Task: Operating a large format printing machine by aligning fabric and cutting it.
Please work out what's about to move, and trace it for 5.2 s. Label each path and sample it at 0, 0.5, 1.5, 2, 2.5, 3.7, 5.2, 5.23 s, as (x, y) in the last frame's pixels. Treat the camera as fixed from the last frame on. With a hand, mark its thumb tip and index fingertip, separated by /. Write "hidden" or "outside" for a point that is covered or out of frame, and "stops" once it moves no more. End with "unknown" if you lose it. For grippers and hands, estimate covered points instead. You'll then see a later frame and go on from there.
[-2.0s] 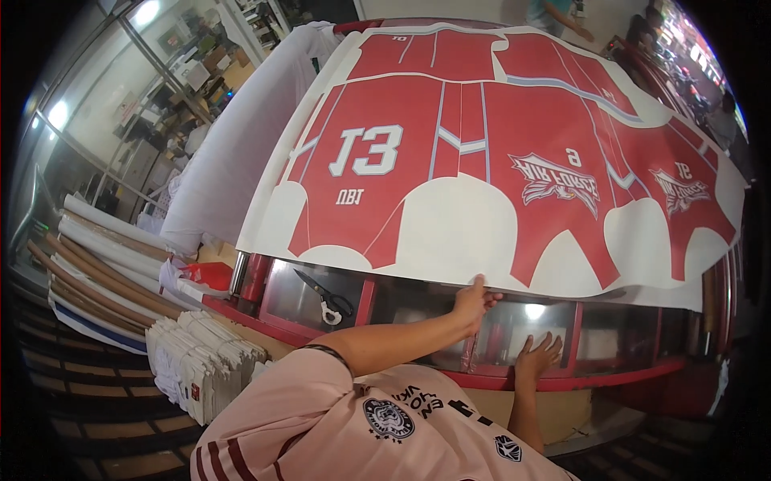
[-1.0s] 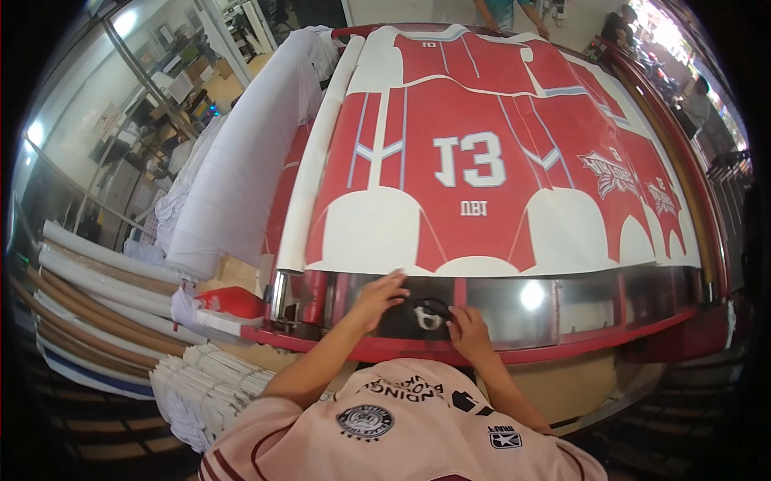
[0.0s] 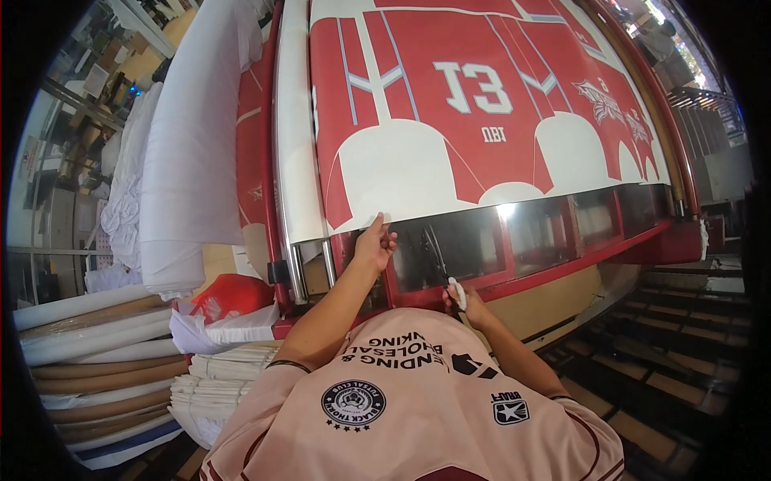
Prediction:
black scissors with white-wrapped handle: (447, 274) (419, 239) (402, 162) (394, 126) (386, 94) (368, 37) (458, 224) (457, 235)
red jersey-print paper sheet: (500, 84) (497, 89) (500, 75) (500, 62) stops
white transfer paper roll: (296, 120) (296, 120) (296, 120) (296, 120) (296, 120) (296, 120) (280, 77) (282, 73)
left hand: (380, 213)/(387, 219) (398, 215)/(400, 224) (399, 221)/(402, 229) (399, 220)/(403, 230) (400, 224)/(405, 235) (398, 232)/(406, 246) (289, 218)/(295, 204) (278, 219)/(282, 209)
right hand: (447, 285)/(445, 296) (419, 253)/(418, 267) (399, 164)/(406, 184) (392, 130)/(400, 147) (382, 96)/(391, 111) (364, 34)/(372, 43) (460, 243)/(472, 242) (461, 255)/(474, 254)

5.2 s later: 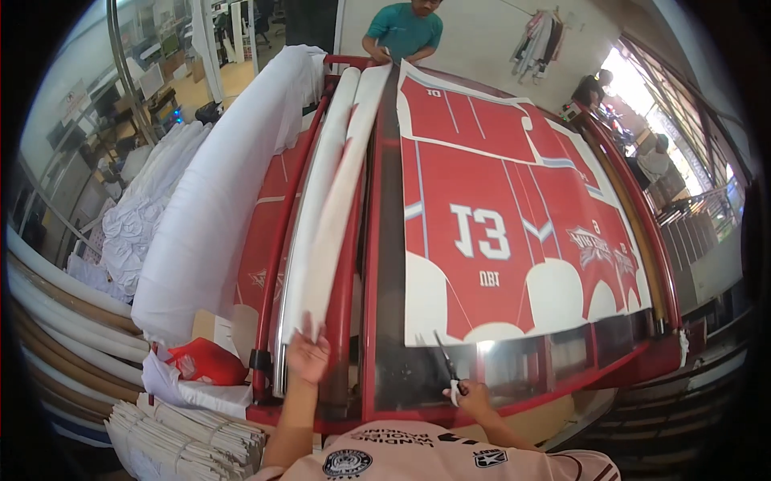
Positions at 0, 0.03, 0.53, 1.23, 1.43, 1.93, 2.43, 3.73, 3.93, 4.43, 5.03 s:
black scissors with white-wrapped handle: (451, 370) (448, 379) (448, 400) (448, 430) (481, 420) stops
red jersey-print paper sheet: (524, 198) (524, 198) (524, 198) (524, 198) (524, 198) (535, 229) (550, 230) (550, 262) (542, 265) (539, 257) (544, 252)
white transfer paper roll: (323, 198) (326, 196) (315, 207) (357, 252) stops
left hand: (299, 332)/(307, 321) (289, 330)/(294, 323) (275, 315)/(270, 311) (378, 263)/(355, 254) (409, 307)/(394, 288) (422, 351)/(416, 333) (428, 340)/(423, 323) (463, 323)/(465, 320) (442, 325)/(443, 321) (421, 365)/(417, 357) (409, 353)/(402, 335)
right hand: (447, 382)/(458, 382) (446, 392)/(457, 392) (452, 418)/(461, 406) (446, 440)/(449, 430) (509, 382)/(510, 379) (604, 316)/(600, 320) (605, 299)/(603, 308) (561, 383)/(555, 385) (569, 377)/(558, 378) (561, 359)/(559, 360) (558, 375)/(557, 375)

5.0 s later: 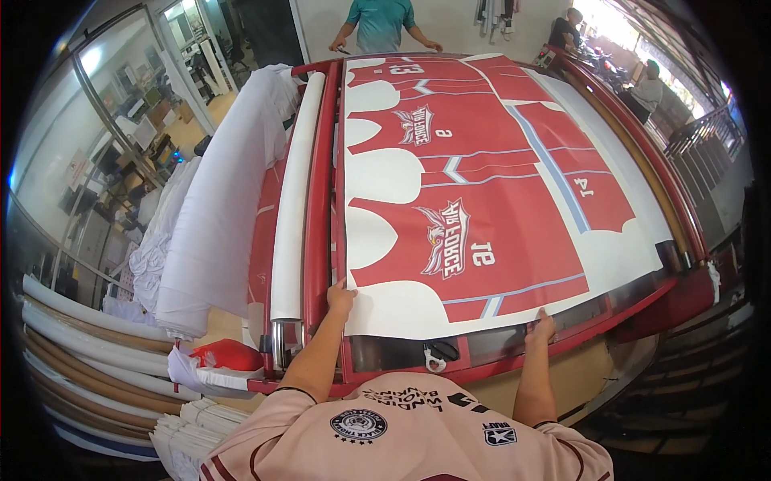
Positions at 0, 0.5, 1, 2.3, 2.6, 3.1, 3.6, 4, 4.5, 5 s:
black scissors with white-wrapped handle: (437, 354) (437, 354) (420, 353) (405, 307) stops
white fabric from a bolt: (223, 198) (223, 198) (223, 198) (214, 209) (217, 181) (383, 122) (517, 112) (589, 147) (611, 173) (627, 177)
left hand: (356, 292)/(349, 277) (364, 306)/(346, 279) (366, 326)/(354, 305) (187, 258)/(198, 248) (192, 221)/(203, 207) (464, 162)/(471, 144) (652, 154)/(650, 148) (688, 186)/(688, 179) (555, 204)/(542, 194) (610, 218)/(595, 217)
right hand: (544, 307)/(543, 309) (441, 342)/(451, 329) (442, 360)/(438, 343) (489, 400)/(501, 379) (501, 405)/(513, 387) (562, 417)/(575, 409) (630, 365)/(625, 361) (686, 229)/(661, 209) (693, 213)/(688, 205) (663, 235)/(656, 232)

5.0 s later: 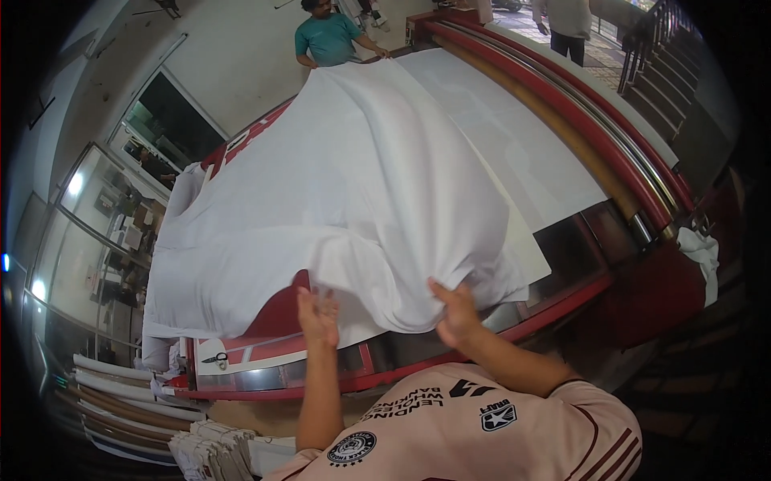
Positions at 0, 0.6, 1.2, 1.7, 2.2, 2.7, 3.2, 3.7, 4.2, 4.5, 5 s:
white fabric from a bolt: (349, 204) (356, 210) (349, 211) (345, 223) (343, 232) (356, 230) (333, 226) (281, 252) (253, 280) (244, 285) (238, 283)
left hand: (293, 291)/(304, 282) (315, 286)/(292, 287) (282, 301)/(277, 300) (196, 338)/(189, 334) (197, 361)/(188, 357) (221, 371)/(215, 361) (299, 349)/(288, 338) (345, 352)/(333, 341) (295, 433)/(283, 424) (255, 420)/(244, 411) (199, 367)/(197, 365)
right hand: (428, 283)/(426, 274) (478, 274)/(485, 270) (511, 273)/(519, 271) (539, 248)/(542, 251) (541, 257)/(542, 260) (544, 260)/(545, 269) (529, 265)/(538, 255) (373, 335)/(368, 317) (368, 334)/(372, 315) (345, 346)/(355, 326) (357, 343)/(367, 329)

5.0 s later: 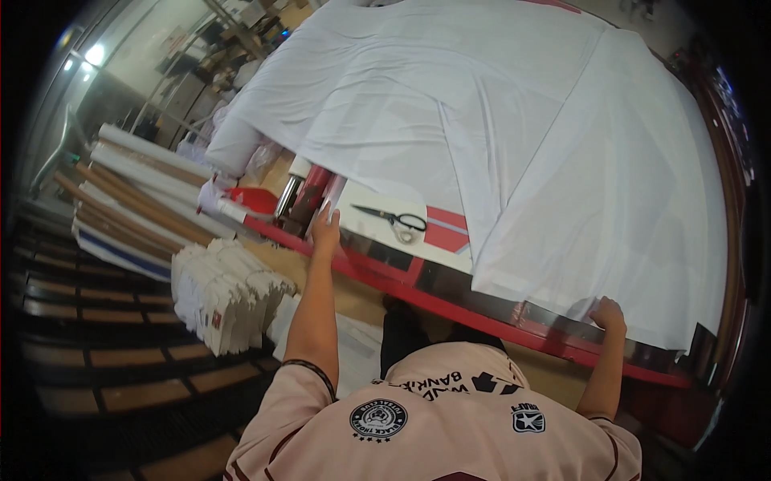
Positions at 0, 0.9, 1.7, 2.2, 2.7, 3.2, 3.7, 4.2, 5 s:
black scissors with white-wrapped handle: (395, 220) (395, 220) (395, 220) (395, 220) (395, 220) (395, 220) (384, 248) (333, 280) (309, 237)
white fabric from a bolt: (494, 144) (474, 112) (478, 117) (472, 112) (449, 117) (417, 117) (402, 108) (377, 144) (371, 150)
left hand: (338, 212)/(330, 203) (228, 147)/(224, 144) (297, 200)/(293, 201) (321, 207)/(317, 209) (311, 213)/(310, 205) (338, 224)/(340, 214) (325, 217)/(333, 209) (320, 222)/(327, 214) (321, 228)/(326, 223)
right hand: (593, 314)/(603, 305) (593, 314)/(602, 308) (583, 310)/(592, 319) (594, 303)/(595, 301) (599, 312)/(606, 316) (438, 264)/(446, 253) (396, 263)/(405, 257) (334, 309)/(340, 308) (313, 253)/(314, 267)

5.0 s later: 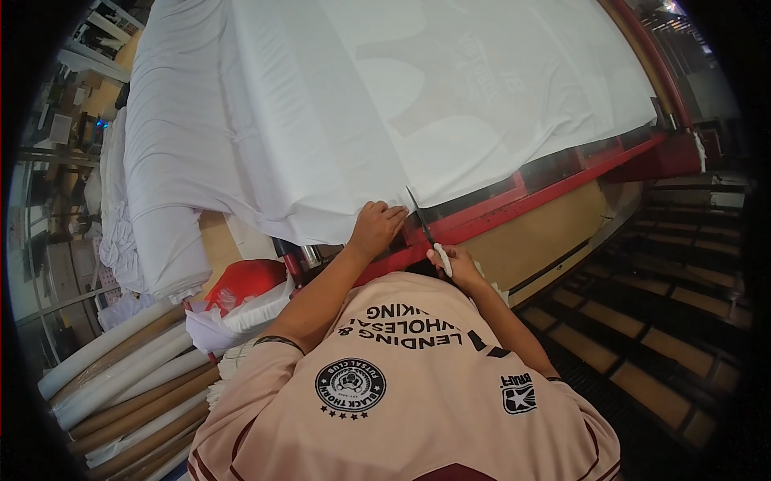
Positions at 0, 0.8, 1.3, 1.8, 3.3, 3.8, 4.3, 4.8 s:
black scissors with white-wrapped handle: (429, 234) (421, 211) (413, 193) (398, 160) (360, 77) (353, 61) (342, 37) (332, 27)
white fabric from a bolt: (398, 102) (383, 92) (376, 83) (375, 73) (345, 58) (337, 50) (337, 56) (331, 69)
left hand: (403, 222)/(406, 212) (404, 220)/(407, 213) (404, 214)/(406, 202) (416, 211)/(404, 198) (424, 210)/(415, 174) (424, 209)/(416, 177) (425, 208)/(419, 178) (426, 210)/(423, 182)
right hand: (428, 250)/(434, 263) (421, 227)/(430, 244) (409, 200)/(422, 218) (397, 166)/(411, 187) (353, 77)/(370, 94) (344, 55)/(359, 72) (334, 32)/(349, 50) (321, 19)/(338, 34)

